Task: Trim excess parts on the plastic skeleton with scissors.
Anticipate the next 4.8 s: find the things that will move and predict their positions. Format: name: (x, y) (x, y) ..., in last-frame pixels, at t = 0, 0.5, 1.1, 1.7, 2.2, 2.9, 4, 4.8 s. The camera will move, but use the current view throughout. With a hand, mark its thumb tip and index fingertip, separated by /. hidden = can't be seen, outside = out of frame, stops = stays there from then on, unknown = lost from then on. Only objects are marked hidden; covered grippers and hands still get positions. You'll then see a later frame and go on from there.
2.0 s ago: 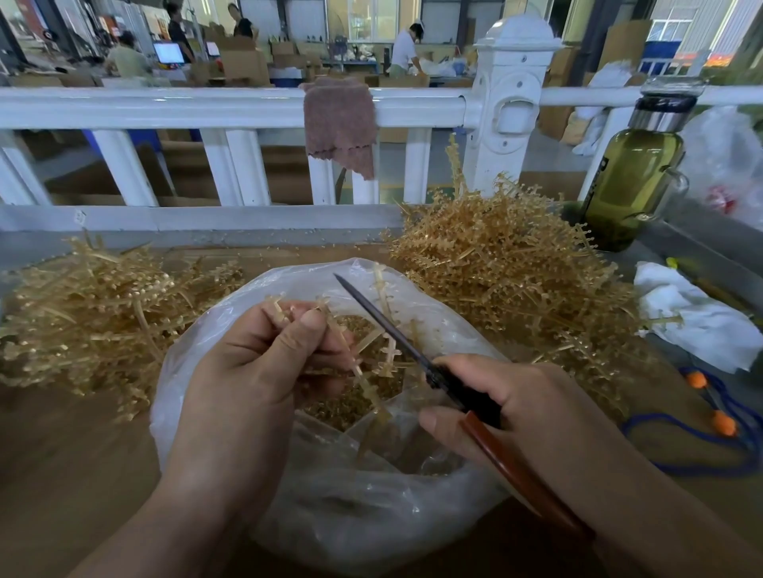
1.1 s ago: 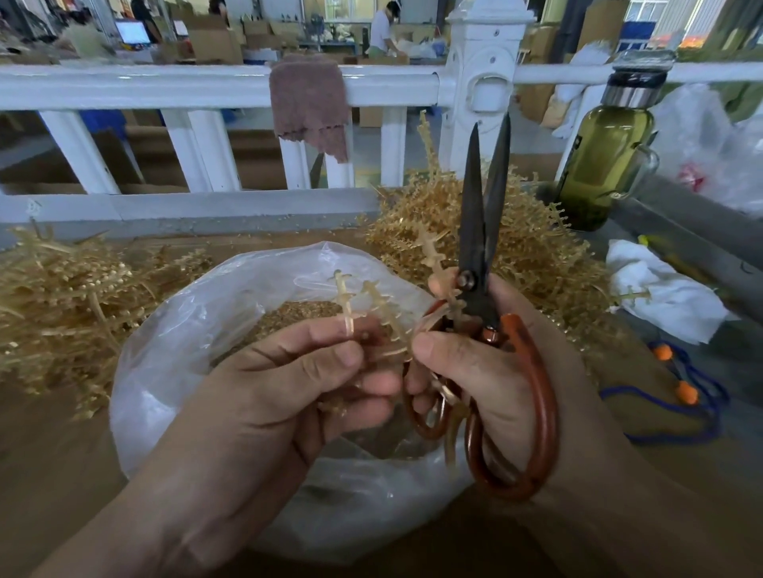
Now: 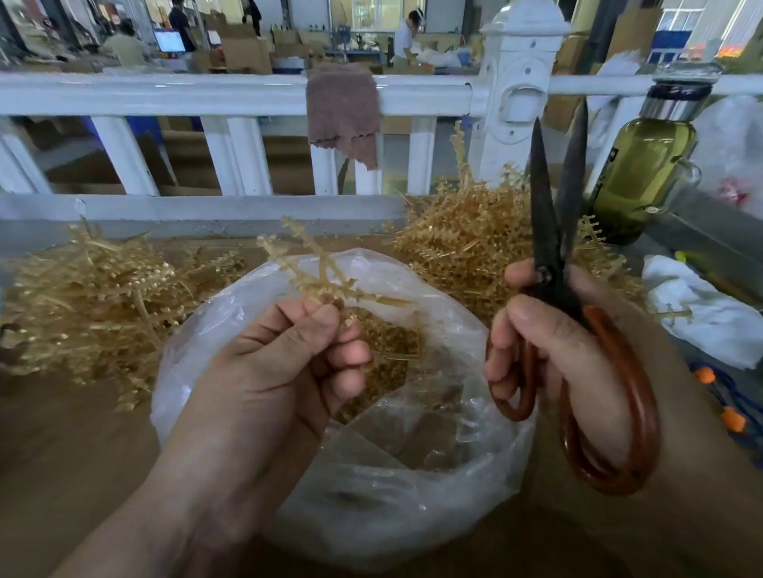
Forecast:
red-handled scissors: (552, 286) (458, 366) (451, 375) (451, 375) (453, 379) (452, 381) (449, 373) (456, 379)
golden branched plastic skeleton: (324, 280) (275, 243) (291, 240) (295, 240) (303, 239) (306, 255) (306, 256) (328, 257)
left hand: (338, 320)/(336, 323) (330, 305)/(303, 312) (315, 308)/(301, 313) (316, 308)/(307, 313) (313, 310)/(307, 314) (313, 311)/(303, 314) (311, 308)/(318, 315) (329, 317)/(317, 316)
right hand: (512, 301)/(507, 267) (433, 429)/(426, 350) (431, 443)/(427, 362) (430, 434)/(425, 366) (439, 423)/(441, 389) (435, 423)/(434, 393) (427, 417)/(439, 391) (440, 425)/(456, 398)

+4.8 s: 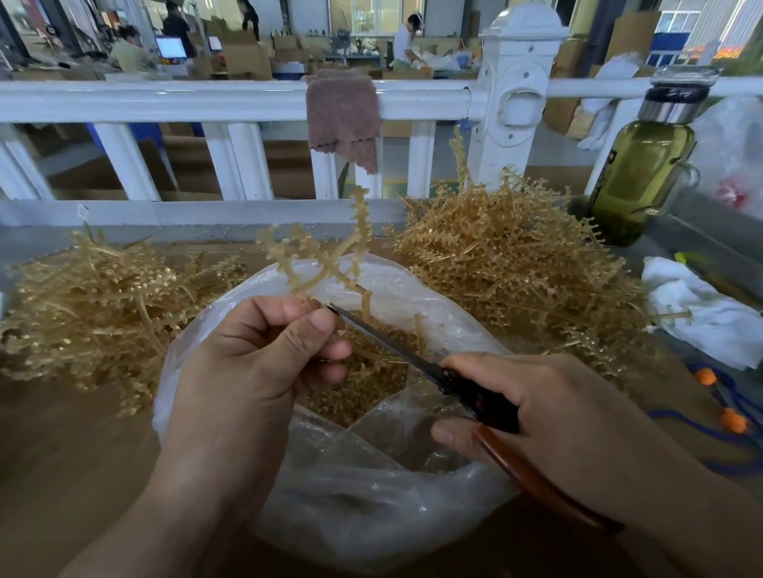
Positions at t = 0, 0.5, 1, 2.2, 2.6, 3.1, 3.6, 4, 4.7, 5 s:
red-handled scissors: (453, 383) (451, 382) (449, 382) (441, 387) (444, 386) (439, 389) (437, 391) (439, 392) (450, 379) (450, 381)
golden branched plastic skeleton: (325, 262) (342, 267) (347, 269) (340, 268) (341, 267) (339, 271) (338, 271) (333, 267) (365, 322) (357, 316)
left hand: (327, 321)/(316, 320) (327, 323)/(321, 321) (330, 327)/(325, 325) (330, 330)/(324, 331) (325, 319)/(331, 332) (307, 309)/(322, 335) (313, 316)/(323, 334) (309, 310)/(318, 325) (329, 326)/(332, 317) (319, 324)/(324, 318)
right hand: (437, 428)/(453, 401) (431, 429)/(451, 401) (434, 431)/(438, 392) (416, 431)/(446, 412) (426, 427)/(458, 417) (424, 435)/(447, 421) (417, 434)/(467, 435) (414, 429)/(453, 420) (418, 406)/(433, 398) (425, 423)/(427, 388)

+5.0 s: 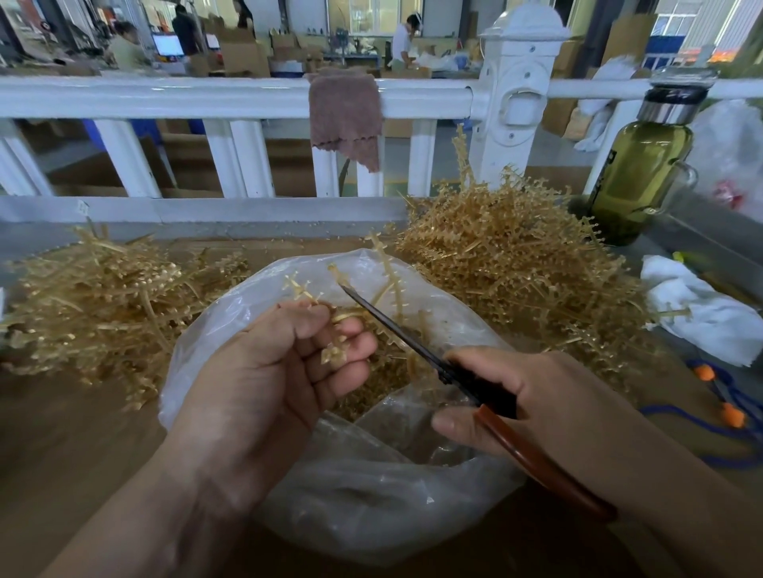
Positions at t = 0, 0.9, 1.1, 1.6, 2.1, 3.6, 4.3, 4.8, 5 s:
golden branched plastic skeleton: (364, 310) (360, 294) (360, 294) (359, 292) (360, 296) (364, 294) (365, 295) (373, 298) (367, 313)
left hand: (327, 318)/(331, 312) (323, 307)/(336, 319) (323, 307)/(338, 322) (329, 304)/(343, 320) (327, 308)/(343, 323) (330, 305)/(335, 326) (327, 314)/(337, 328) (351, 310)/(349, 332) (333, 298)/(359, 325)
right hand: (433, 414)/(433, 382) (442, 430)/(440, 381) (439, 438)/(435, 372) (440, 426)/(447, 393) (444, 418)/(456, 409) (422, 425)/(432, 397) (431, 431)/(433, 385) (428, 424)/(438, 400) (434, 424)/(448, 404)

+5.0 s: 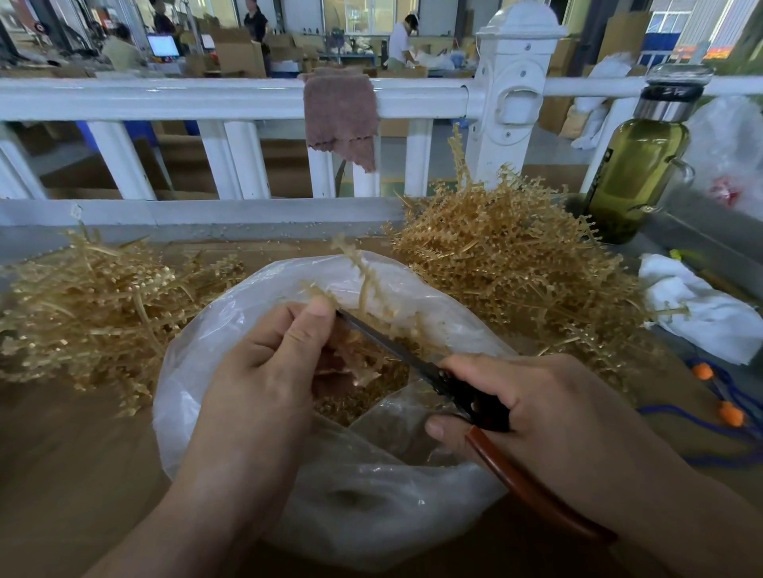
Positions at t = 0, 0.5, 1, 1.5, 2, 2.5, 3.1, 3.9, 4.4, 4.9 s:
red-handled scissors: (447, 383) (450, 382) (446, 390) (437, 387) (447, 380) (448, 381) (446, 386) (445, 375) (453, 379) (462, 377)
golden branched plastic skeleton: (362, 317) (375, 331) (374, 327) (370, 325) (372, 324) (377, 327) (378, 328) (381, 328) (388, 339) (388, 342)
left hand: (328, 302)/(354, 328) (318, 314)/(335, 334) (323, 319)/(335, 338) (321, 312)/(331, 333) (319, 309)/(333, 336) (324, 315)/(341, 338) (328, 319)/(343, 340) (326, 320)/(347, 329) (347, 319)/(344, 324) (341, 328)/(350, 319)
right hand: (430, 429)/(445, 408) (438, 426)/(463, 418) (429, 428)/(462, 426) (423, 433)/(449, 423) (434, 433)/(441, 401) (437, 433)/(447, 402) (430, 429)/(456, 424) (432, 424)/(452, 407) (446, 429)/(430, 379) (450, 421)/(456, 402)

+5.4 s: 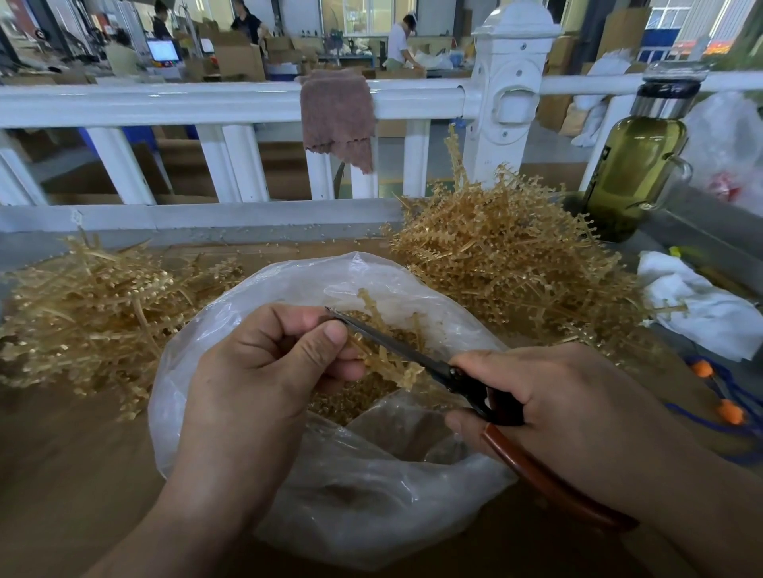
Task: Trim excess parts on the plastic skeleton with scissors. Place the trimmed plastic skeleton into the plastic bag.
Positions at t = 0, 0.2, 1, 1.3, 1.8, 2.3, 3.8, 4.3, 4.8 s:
red-handled scissors: (460, 379) (459, 380) (478, 348) (520, 289) (513, 295) (537, 283) (486, 320) (500, 297) (497, 303)
golden branched plastic skeleton: (386, 348) (383, 349) (380, 333) (381, 313) hidden hidden hidden hidden hidden
golden branched plastic skeleton: hidden hidden hidden hidden (405, 353) (405, 353) (332, 328) (382, 327) (394, 336)
left hand: (335, 329)/(344, 318) (332, 330)/(340, 321) (314, 311)/(326, 320) (299, 310)/(303, 316) unknown
right hand: (450, 418)/(470, 417) (451, 422)/(470, 421) (483, 392)/(440, 355) (523, 297)/(477, 332) (501, 315)/(471, 306) (500, 295)/(490, 284) (460, 363)/(446, 304) (470, 338)/(466, 288) (451, 354)/(461, 293)

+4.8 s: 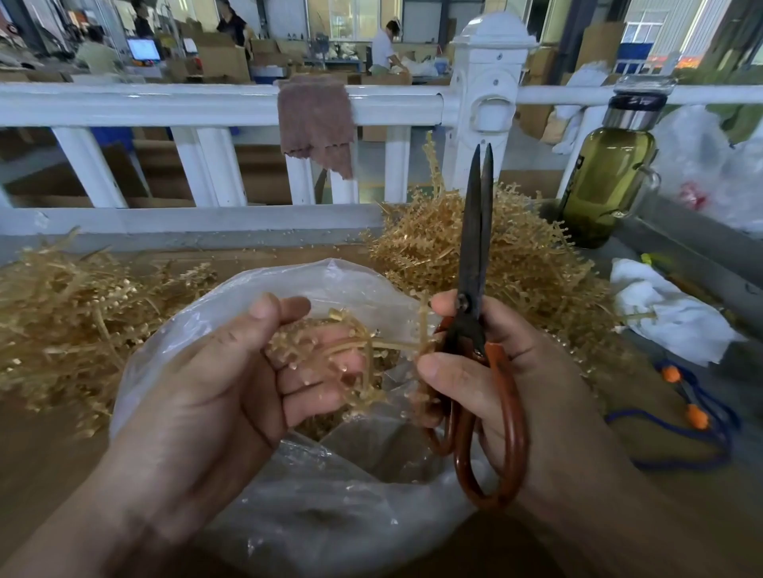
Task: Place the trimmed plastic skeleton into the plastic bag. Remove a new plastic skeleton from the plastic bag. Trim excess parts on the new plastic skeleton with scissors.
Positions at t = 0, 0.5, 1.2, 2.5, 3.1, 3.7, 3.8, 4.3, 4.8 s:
red-handled scissors: (467, 316) (450, 323) (444, 322) (459, 334) (435, 368) (433, 392) (433, 393) stops
golden branched plastic skeleton: (361, 352) (357, 351) (375, 359) (310, 369) (271, 346) (272, 348) (275, 349) (286, 351) (284, 352)
left hand: (282, 309)/(323, 308) (343, 358)/(267, 270) (388, 410)/(352, 310) (327, 365)/(330, 355) (298, 331)/(290, 348) (291, 346)/(294, 337) (301, 357)/(298, 342) (306, 359)/(317, 350) (304, 361)/(319, 351)
right hand: (422, 369)/(432, 306) (401, 376)/(418, 299) (402, 389)/(402, 309) (442, 367)/(426, 300) (415, 445)/(399, 356) (411, 478)/(402, 389) (409, 479)/(400, 391) (407, 480)/(403, 391) (410, 473)/(401, 390)

